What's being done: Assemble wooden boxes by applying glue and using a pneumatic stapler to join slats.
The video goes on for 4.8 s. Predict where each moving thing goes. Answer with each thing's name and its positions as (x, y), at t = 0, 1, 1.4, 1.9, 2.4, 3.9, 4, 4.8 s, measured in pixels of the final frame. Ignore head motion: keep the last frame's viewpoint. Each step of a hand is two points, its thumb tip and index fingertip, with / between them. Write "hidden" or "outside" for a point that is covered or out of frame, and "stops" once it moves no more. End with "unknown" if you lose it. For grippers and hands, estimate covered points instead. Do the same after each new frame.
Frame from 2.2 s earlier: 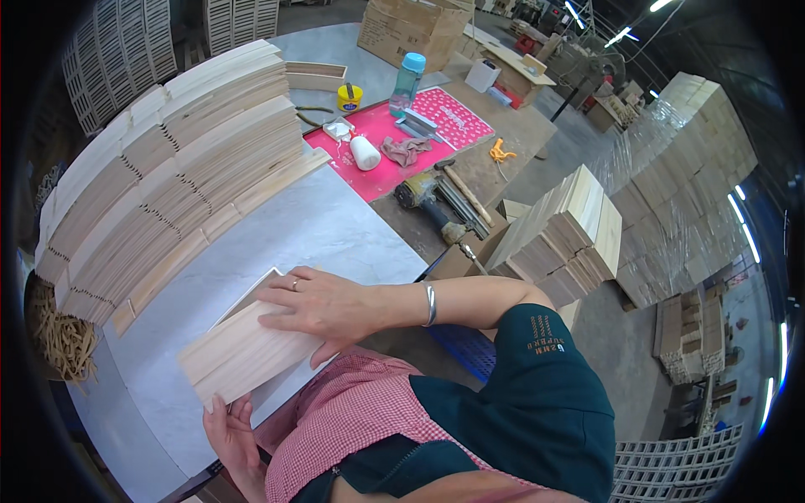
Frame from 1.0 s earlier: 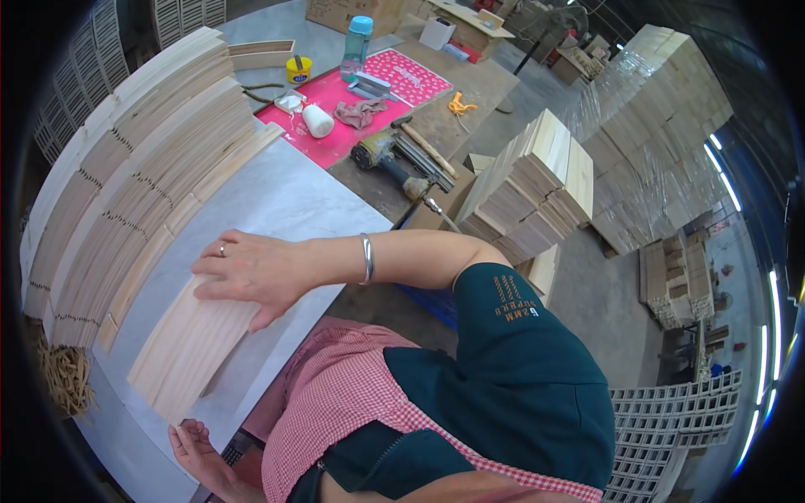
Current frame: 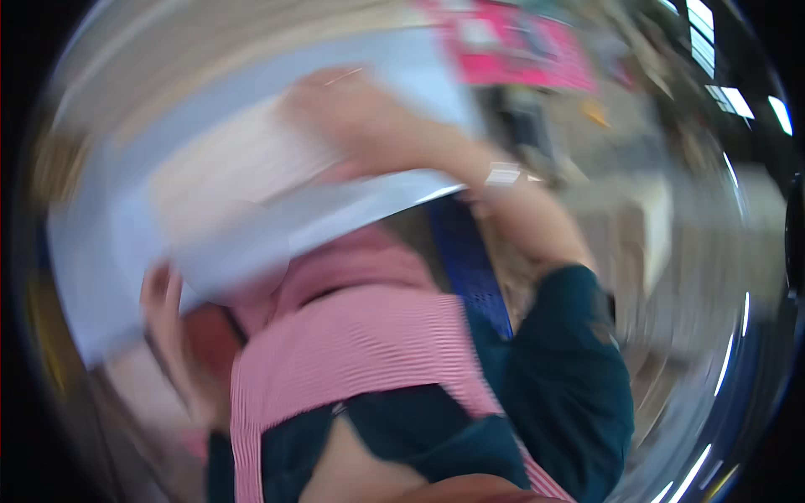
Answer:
thin wooden panel: (245, 163) (243, 181) (249, 184) (250, 186) (260, 176) (262, 190) stops
wooden box frame: (252, 182) (252, 182) (252, 182) (252, 182) (264, 195) (265, 188) stops
left hand: (177, 273)/(173, 261) (202, 248)/(194, 243) (201, 248)/(194, 243) (201, 251)/(193, 245) (197, 253)/(189, 246) (337, 200)/(315, 180) stops
right hand: (324, 174)/(295, 114) (335, 155)/(282, 116) (337, 161)/(287, 127) (333, 139)/(305, 112) (374, 162)/(371, 158) (332, 137)/(333, 135) (332, 137)/(333, 135) (336, 140)/(332, 126)

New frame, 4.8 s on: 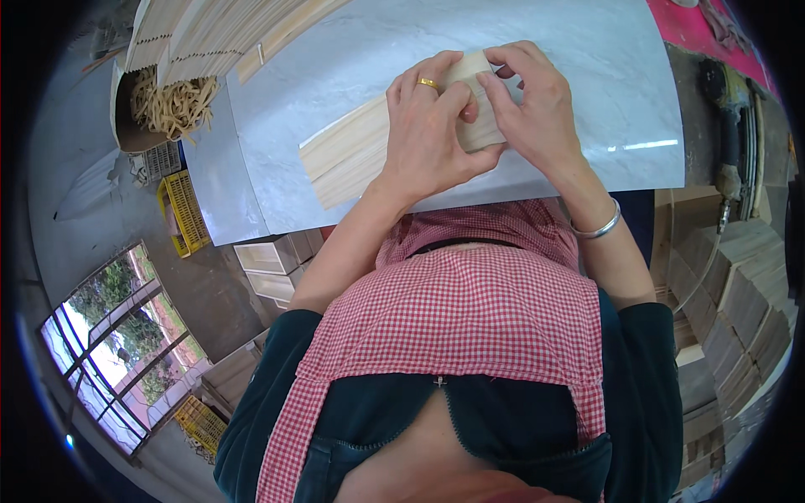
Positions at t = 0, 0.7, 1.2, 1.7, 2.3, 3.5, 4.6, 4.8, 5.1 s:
thin wooden panel: (396, 130) (408, 129) (406, 127) (403, 127) (402, 133) (418, 127) stops
wooden box frame: (394, 128) (405, 129) (403, 127) (400, 126) (401, 130) hidden hidden hidden (419, 131)
pneumatic stapler: (732, 119) (732, 119) (732, 119) (732, 119) (728, 101) (603, 182) (582, 137) (578, 130) (562, 87)
left hand: (491, 146)/(465, 123) (490, 145)/(461, 127) (490, 143)/(459, 122) (485, 137)/(456, 118) (503, 134)/(481, 99) (519, 135)/(501, 99) (510, 127)/(490, 92) (514, 133)/(497, 92) (512, 131)/(494, 81)
right hand: (491, 76)/(486, 57) (529, 140)/(526, 132) (531, 144)/(523, 129) (512, 172)/(518, 131) (722, 118)/(742, 115) (598, 201)/(616, 189) (577, 155)/(600, 153) (573, 150)/(597, 150) (561, 108)/(585, 108)

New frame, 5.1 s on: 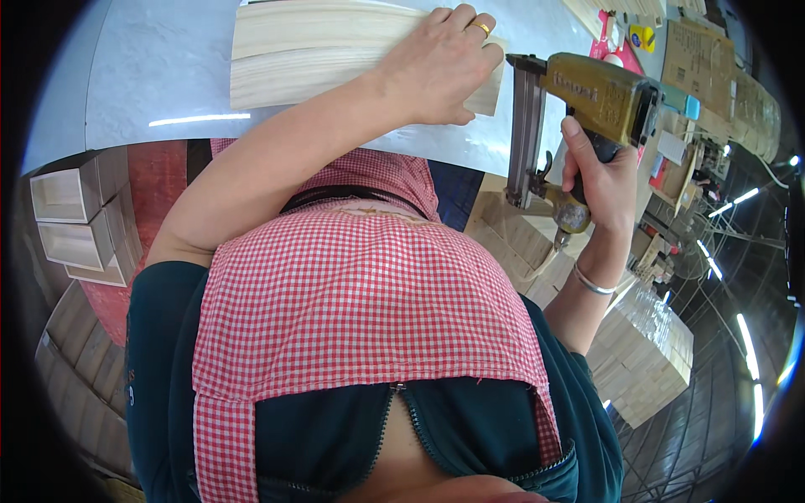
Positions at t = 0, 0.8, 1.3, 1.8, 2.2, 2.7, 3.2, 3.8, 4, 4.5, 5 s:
thin wooden panel: (365, 57) (372, 51) (380, 44) (454, 34) (448, 40) (444, 42) (444, 45) (444, 34) (456, 29) (452, 29) (441, 28)
wooden box frame: (365, 55) (370, 45) (379, 40) (453, 37) (443, 43) (440, 46) (439, 49) (428, 37) (440, 34) (431, 35) (417, 37)
pneumatic stapler: (581, 119) (611, 107) (612, 192) (577, 184) (558, 158) (555, 144) (552, 142) (533, 143) (518, 145) (481, 136) (475, 136)
left hand: (473, 104)/(485, 61) (445, 109)/(479, 46) (241, 99)/outside (363, 58)/outside (354, 79)/(365, 2) (331, 83)/(345, 10) (333, 95)/(340, 28) (339, 96)/(345, 31) (367, 98)/(379, 24) (376, 94)/(402, 9) (378, 94)/outside
right hand: (564, 126)/(566, 130) (548, 107)/(550, 105) (548, 168)/(552, 159) (540, 188)/(542, 186) (534, 166)/(543, 173) (534, 157)/(544, 154) (531, 157)/(540, 156) (520, 164)/(534, 157) (501, 164)/(516, 155) (467, 170)/(491, 145) (461, 174)/(485, 151)

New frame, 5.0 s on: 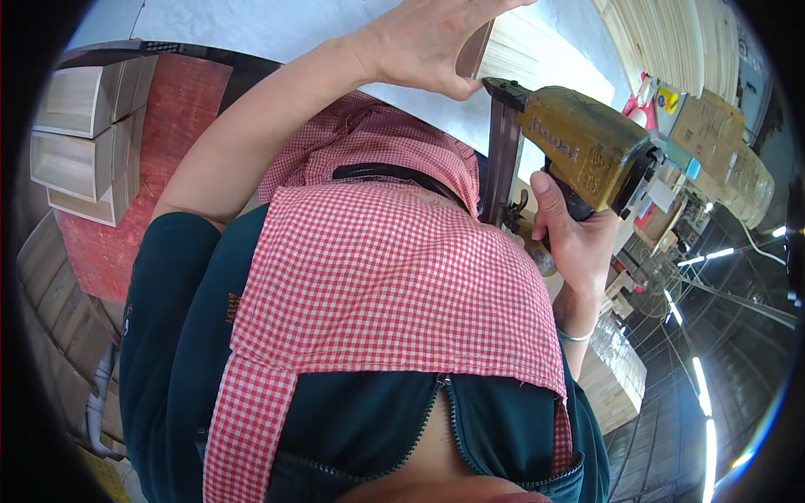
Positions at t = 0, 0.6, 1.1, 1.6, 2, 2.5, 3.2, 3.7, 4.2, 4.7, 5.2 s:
thin wooden panel: (541, 58) (524, 41) (503, 53) (507, 56) (523, 61) (536, 76) (530, 81) (542, 27) outside (154, 27) (73, 205)
wooden box frame: (518, 57) (491, 53) (483, 46) (489, 49) (507, 58) (505, 64) (496, 66) (521, 44) outside (151, 26) (73, 205)
pneumatic stapler: (569, 157) (579, 117) (595, 91) (601, 74) (636, 106) (625, 116) (622, 111) (646, 174) (592, 175) (595, 163) (598, 168)
left hand: (472, 91)/(518, 9) (480, 87)/outside (474, 72)/outside (475, 75)/outside (494, 74)/outside (509, 76)/(536, 21) (483, 71)/(522, 25) (502, 53)/outside outside (138, 88)/(152, 70) (83, 221)/(84, 212)
right hand: (537, 181)/(551, 167) (552, 132)/(562, 132) (570, 114)/(582, 112) (581, 86)/(590, 90) (617, 109)/(619, 115) (608, 122)/(611, 131) (609, 111)/(608, 122) (638, 174)/(632, 182) (578, 180)/(594, 182) (593, 176)/(606, 182) (610, 139)/(620, 141)

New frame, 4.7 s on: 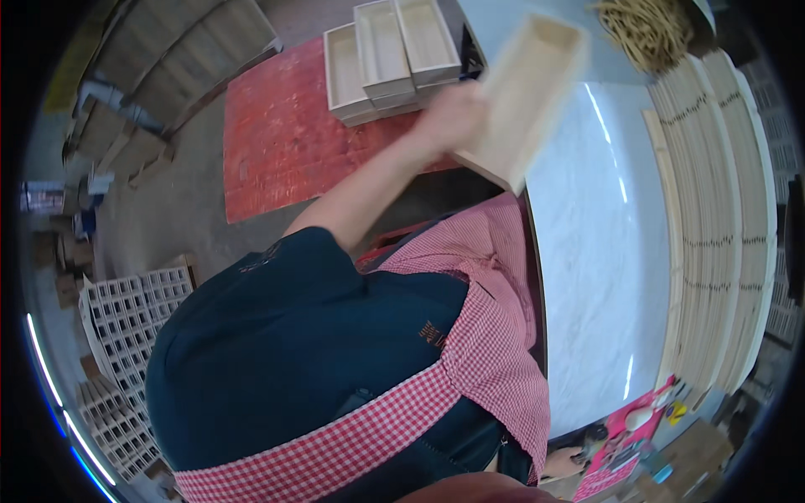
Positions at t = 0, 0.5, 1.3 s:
thin wooden panel: (523, 107) (331, 63) hidden
wooden box frame: (521, 103) (330, 63) (326, 59)
left hand: (478, 110)/(485, 114) (313, 78)/(317, 77) (290, 66)/(290, 69)
right hand: (582, 450)/(586, 461) (620, 418)/(625, 425) (636, 354)/(653, 357)

